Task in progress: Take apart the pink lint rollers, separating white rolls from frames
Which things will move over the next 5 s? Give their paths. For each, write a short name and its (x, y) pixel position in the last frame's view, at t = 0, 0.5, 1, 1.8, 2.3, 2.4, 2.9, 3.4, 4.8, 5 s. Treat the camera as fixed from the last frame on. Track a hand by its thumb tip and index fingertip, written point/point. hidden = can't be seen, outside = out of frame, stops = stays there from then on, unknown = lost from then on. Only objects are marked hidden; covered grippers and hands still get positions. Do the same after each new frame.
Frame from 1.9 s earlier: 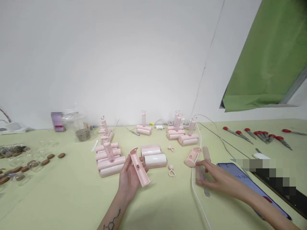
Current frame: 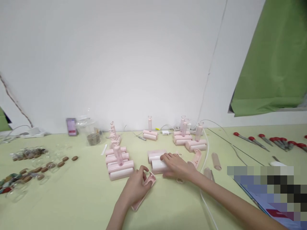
pink lint roller frame: (145, 190) (146, 177) (138, 180) stops
white lint roll: (161, 166) (162, 165) (173, 168) (189, 161) (177, 161) (175, 162) (173, 181) (174, 181) (172, 173) (167, 171)
translucent pink roller cover: (161, 168) (162, 167) (174, 168) (171, 171) (171, 195) stops
round pink roll end cap: hidden hidden hidden (180, 161) (168, 162) (167, 162) (160, 161) (161, 163) hidden hidden
round pink roll end cap: hidden hidden hidden (182, 168) (173, 170) (171, 171) (169, 190) (169, 191) hidden hidden
left hand: (152, 178)/(150, 172) (145, 178)/(147, 169) (180, 154)/(170, 148) (162, 166)/(154, 153) (164, 168)/(161, 158) (167, 162)/(166, 156) (157, 158)/(162, 157) (162, 165)/(163, 157) (168, 181)/(167, 168) (165, 178)/(166, 168)
right hand: (165, 175)/(161, 163) (166, 172)/(161, 157) unknown

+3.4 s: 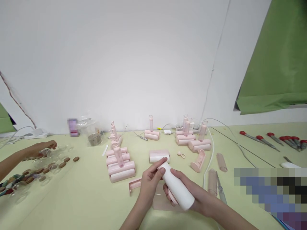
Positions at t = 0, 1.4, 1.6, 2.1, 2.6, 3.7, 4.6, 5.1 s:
pink lint roller frame: (136, 185) (136, 185) (136, 185) (136, 185) (136, 185) (171, 164) (173, 174) (159, 175)
white lint roll: (177, 186) (175, 177) (170, 175) (181, 171) (135, 172) (157, 166) (161, 170) (150, 167)
round pink roll end cap: (172, 196) hidden hidden (186, 174) (132, 188) (164, 177) (166, 186) hidden
left hand: (164, 168)/(165, 159) (170, 185)/(169, 172) (167, 182)/(168, 172) (162, 189)/(154, 164) (137, 163)/(139, 158) (153, 154)/(151, 154) (158, 157)/(155, 153) (159, 159)/(151, 149)
right hand: (169, 169)/(166, 186) (182, 157)/(173, 158) (182, 156)/(172, 159) (181, 168)/(176, 153) (145, 154)/(142, 154) (166, 154)/(162, 154) (166, 156)/(165, 160) (164, 159)/(160, 160)

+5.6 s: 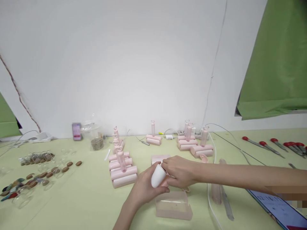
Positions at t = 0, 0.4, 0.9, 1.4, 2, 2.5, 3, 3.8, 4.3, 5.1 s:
pink lint roller frame: (165, 183) (170, 185) (172, 174) (172, 184) (163, 195) (166, 186) (165, 186) (167, 188) (170, 187) (170, 187)
white lint roll: (158, 176) (162, 181) (162, 178) (163, 181) (168, 206) (167, 195) (166, 195) (168, 197) (170, 196) (170, 196)
translucent pink roller cover: (174, 206) (174, 206) (174, 206) (174, 206) (174, 206) (167, 199) (166, 199) (168, 201) (170, 199) (170, 199)
translucent pink handle tube: (216, 192) (216, 192) (216, 192) (216, 192) (216, 192) (215, 190) (174, 173) (167, 174) (166, 178) (168, 176)
pink heart-shaped handle cap: (187, 189) (187, 189) (187, 189) (187, 189) (187, 189) (187, 189) (187, 189) (187, 189) (183, 162) (166, 159)
left hand: (168, 189)/(163, 163) (171, 197)/(169, 170) (172, 187)/(170, 171) (172, 193)/(163, 160) (165, 214)/(162, 190) (160, 200)/(155, 179) (162, 202)/(155, 179) (162, 205)/(153, 177) (177, 164)/(174, 168) (175, 166)/(170, 175)
right hand: (168, 178)/(169, 177) (173, 182)/(175, 184) (171, 176)/(173, 176) (174, 177)/(171, 168) (162, 198)/(153, 192) (219, 185)/(209, 185) (183, 169)/(178, 161) (180, 173)/(171, 163) (183, 159)/(181, 162) (166, 160)/(166, 167)

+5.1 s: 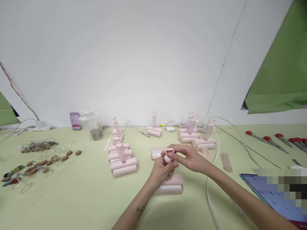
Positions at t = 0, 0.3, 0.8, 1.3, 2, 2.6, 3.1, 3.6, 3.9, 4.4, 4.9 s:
pink lint roller frame: (171, 180) (171, 180) (171, 180) (171, 180) (155, 142) (140, 139) stops
white lint roll: (169, 188) (169, 188) (169, 188) (169, 188) (155, 148) (140, 144) stops
white lint roll: (158, 154) (158, 154) (158, 154) (158, 154) (158, 154) (158, 154) (173, 163) (173, 168) (180, 168) (183, 168) (181, 180)
translucent pink roller cover: (169, 191) (169, 191) (169, 191) (169, 191) (155, 151) (140, 145) stops
translucent pink roller cover: (158, 153) (158, 153) (158, 153) (158, 153) (158, 153) (158, 153) (173, 163) (172, 168) (159, 152) (162, 169) (174, 168)
translucent pink handle tube: (169, 170) (170, 170) (168, 170) (164, 153) (157, 130) (139, 130) stops
pink heart-shaped handle cap: (168, 154) (168, 154) (168, 153) (168, 155) (159, 119) (139, 121) stops
round pink roll end cap: hidden hidden hidden hidden hidden hidden hidden hidden (173, 170) (177, 178) (175, 191)
left hand: (178, 161)/(171, 169) (176, 161)/(170, 170) (162, 154)/(171, 165) unknown
right hand: (168, 154)/(167, 162) (167, 154)/(164, 159) (160, 155)/(152, 164) (163, 162)/(154, 159) (156, 121)/(153, 120) (147, 147)/(146, 138) (174, 153)/(164, 161) (180, 157)/(165, 166) (178, 158)/(171, 162) (178, 163)/(170, 163) (175, 176)/(170, 183)

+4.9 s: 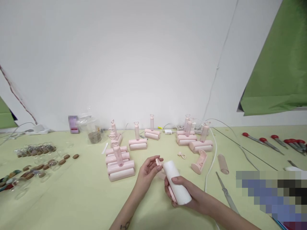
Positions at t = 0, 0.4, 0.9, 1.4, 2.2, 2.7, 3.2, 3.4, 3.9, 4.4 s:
pink lint roller frame: (200, 162) (200, 162) (200, 162) (200, 162) (200, 162) (200, 162) (200, 162) (198, 163) (194, 157) (177, 169)
white lint roll: (177, 183) (177, 191) (165, 170) (168, 173) (161, 171) (151, 163) (150, 163) (151, 163) (157, 164) (163, 169)
round pink roll end cap: (172, 194) (174, 203) (182, 174) hidden hidden hidden hidden hidden hidden hidden
left hand: (161, 165)/(159, 154) (166, 171)/(171, 163) (153, 165)/(150, 154) (158, 170)/(155, 157) (147, 159)/(166, 161) (138, 160)/(151, 158) (137, 160)/(152, 158) (138, 159)/(153, 157) (152, 166)/(154, 156) (166, 192)/(154, 151)
right hand: (171, 179)/(166, 186) (169, 189)/(167, 197) (177, 160)/(170, 157) (179, 164)/(168, 158) (170, 189)/(165, 171) (222, 145)/(220, 145) (205, 157)/(201, 153) (200, 171)/(192, 166) (191, 139)/(187, 150) (171, 145)/(169, 162)

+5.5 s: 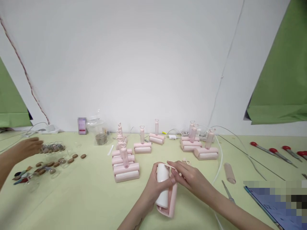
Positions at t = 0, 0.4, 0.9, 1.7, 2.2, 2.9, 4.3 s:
pink lint roller frame: (172, 194) (175, 204) (177, 212) (180, 202) (172, 166) (175, 181) (175, 181)
white lint roll: (163, 185) (168, 193) (170, 203) (171, 199) (174, 174) (176, 190) (176, 189)
translucent pink roller cover: (175, 174) (175, 174) (175, 174) (175, 174) (174, 180) (176, 192) (176, 192)
translucent pink handle tube: (230, 173) (230, 173) (230, 173) (230, 173) (230, 173) (231, 174) (174, 171)
left hand: (176, 180)/(168, 166) (178, 217)/(174, 187) (176, 228)/(179, 196) (180, 212)/(181, 190) (169, 186)/(156, 160) (167, 193)/(170, 179) (168, 195)/(164, 176)
right hand: (174, 170)/(167, 167) (179, 204)/(177, 197) (179, 214)/(178, 209) (182, 201)/(183, 194) (176, 168)/(169, 163) (223, 162)/(222, 163) (176, 173)/(174, 177)

